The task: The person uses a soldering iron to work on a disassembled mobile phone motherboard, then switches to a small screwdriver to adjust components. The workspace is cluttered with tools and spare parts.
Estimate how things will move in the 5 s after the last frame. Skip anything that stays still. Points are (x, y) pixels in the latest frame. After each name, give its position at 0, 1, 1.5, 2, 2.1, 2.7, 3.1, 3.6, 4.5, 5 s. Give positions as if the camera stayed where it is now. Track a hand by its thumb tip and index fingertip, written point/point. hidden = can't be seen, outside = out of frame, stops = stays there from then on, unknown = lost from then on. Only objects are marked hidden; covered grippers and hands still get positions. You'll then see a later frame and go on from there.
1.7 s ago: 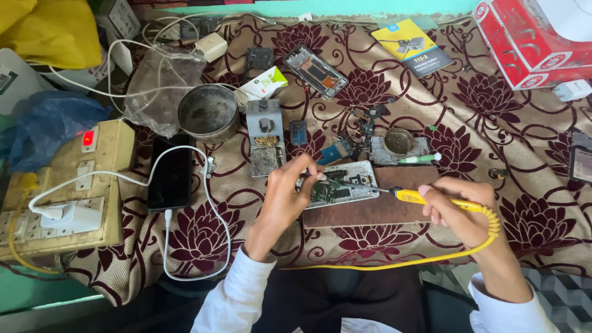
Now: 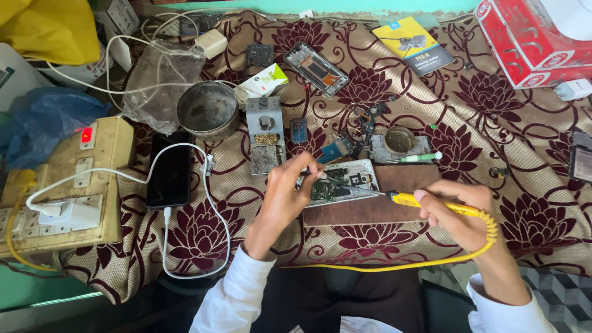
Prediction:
yellow soldering iron: (421, 201) (421, 202) (420, 201) (421, 201) (418, 201) (422, 202) (425, 200) (426, 196) (425, 198) (434, 191)
thin metal tweezers: (312, 175) (312, 175) (312, 174) (312, 174) (312, 174) (311, 174) (311, 174) (305, 171) (310, 175) (321, 166)
left hand: (318, 173)/(311, 171) (319, 172)/(311, 171) (318, 173)/(310, 170) (318, 172)/(311, 171) (318, 172)/(311, 171) (318, 173)/(311, 171) (318, 173)/(311, 172) (310, 170)/(302, 169) (316, 174)/(313, 171) (329, 165)/(323, 163)
right hand: (419, 198)/(418, 205) (419, 200)/(419, 203) (419, 197)/(417, 204) (420, 198)/(419, 204) (418, 198)/(418, 205) (421, 199)/(420, 204) (425, 197)/(424, 200) (426, 194)/(424, 197) (420, 194)/(420, 201) (434, 187)/(431, 194)

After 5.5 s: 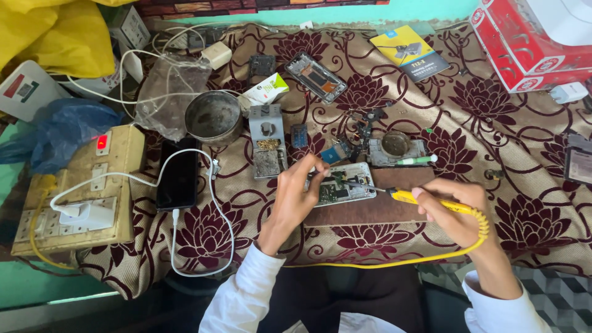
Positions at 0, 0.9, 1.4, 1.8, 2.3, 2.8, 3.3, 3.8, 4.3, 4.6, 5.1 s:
yellow soldering iron: (420, 199) (416, 199) (418, 199) (421, 205) (414, 214) (425, 203) (427, 199) (421, 215) (417, 210) stops
right hand: (417, 196)/(415, 201) (415, 196)/(415, 202) (418, 197)/(417, 203) (420, 202)/(420, 209) (410, 213)/(409, 211) (426, 200)/(425, 201) (431, 198)/(427, 195) (423, 212)/(418, 208) (417, 209)/(412, 204) (416, 208)/(412, 205) (420, 207)/(417, 211)

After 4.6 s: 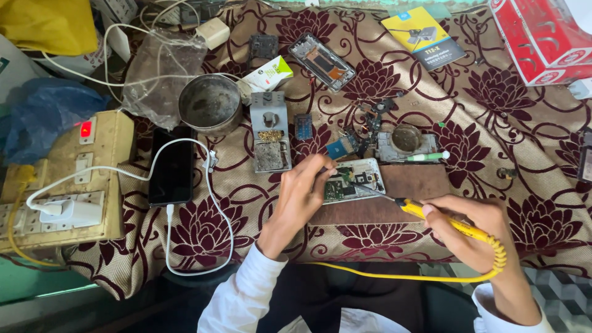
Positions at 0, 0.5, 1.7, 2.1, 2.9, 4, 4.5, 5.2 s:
yellow soldering iron: (428, 214) (428, 213) (422, 198) (420, 201) (429, 206) (424, 215) (423, 221) (416, 204)
right hand: (429, 212)/(424, 208) (432, 211)/(428, 214) (417, 191)/(423, 205) (414, 198)/(427, 211) (429, 202)/(428, 210) (431, 209)/(427, 216) (418, 223)/(419, 214) (413, 198)/(431, 214)

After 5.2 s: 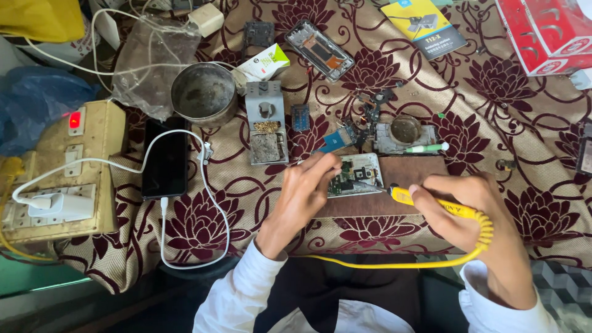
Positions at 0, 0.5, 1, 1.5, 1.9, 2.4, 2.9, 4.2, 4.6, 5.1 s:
yellow soldering iron: (417, 199) (410, 196) (419, 183) (414, 195) (427, 202) (439, 205) (427, 204) (428, 180) (426, 189) (426, 190)
right hand: (415, 192)/(433, 209) (395, 201)/(403, 186) (420, 175)/(429, 190) (402, 200)/(409, 198) (427, 203)/(425, 197) (444, 207)/(444, 194) (433, 199)/(434, 199) (429, 178)/(430, 182) (428, 187)/(426, 184) (431, 184)/(430, 197)

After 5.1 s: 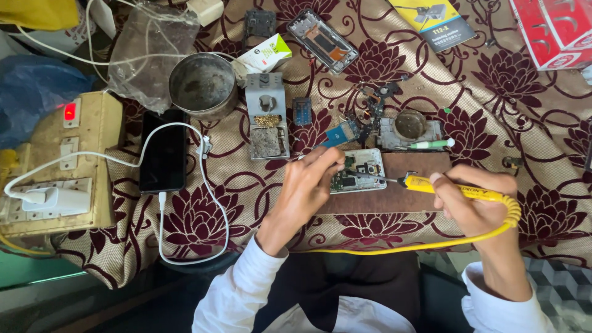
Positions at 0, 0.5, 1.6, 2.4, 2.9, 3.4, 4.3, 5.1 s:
yellow soldering iron: (431, 186) (428, 193) (422, 199) (421, 203) (435, 197) (433, 202) (423, 204) (410, 197)
left hand: (336, 165)/(338, 161) (337, 166)/(339, 161) (336, 167)/(337, 159) (332, 155)/(335, 150) (323, 163)/(325, 158) (331, 169)/(332, 163) stops
right hand: (436, 180)/(435, 193) (433, 194)/(434, 197) (423, 204)/(420, 199) (419, 205)/(416, 199) (435, 201)/(434, 197) (436, 205)/(433, 202) (425, 207)/(425, 203) (406, 199)/(412, 197)

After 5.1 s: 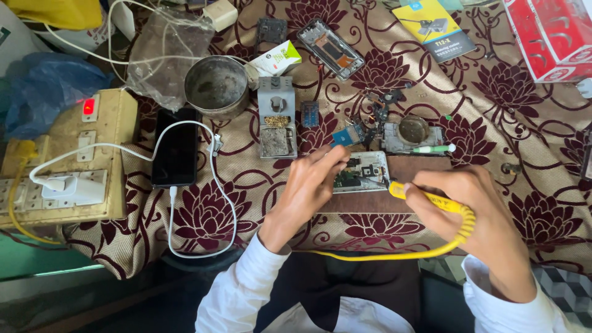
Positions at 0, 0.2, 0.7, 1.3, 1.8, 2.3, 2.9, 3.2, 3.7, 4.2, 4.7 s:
yellow soldering iron: (414, 194) (407, 187) (414, 193) (473, 171) (468, 154) (467, 152) (466, 152) (465, 151) (470, 151) (468, 152) (468, 161)
right hand: (411, 196)/(417, 195) (399, 192)/(407, 173) (405, 193)/(417, 197) (477, 170)/(475, 175) (471, 149)/(469, 154) (471, 149)/(472, 152) (469, 149)/(472, 151) (469, 148)/(472, 151) (477, 152)/(479, 152) (474, 151)/(477, 153) (472, 159)/(472, 160)

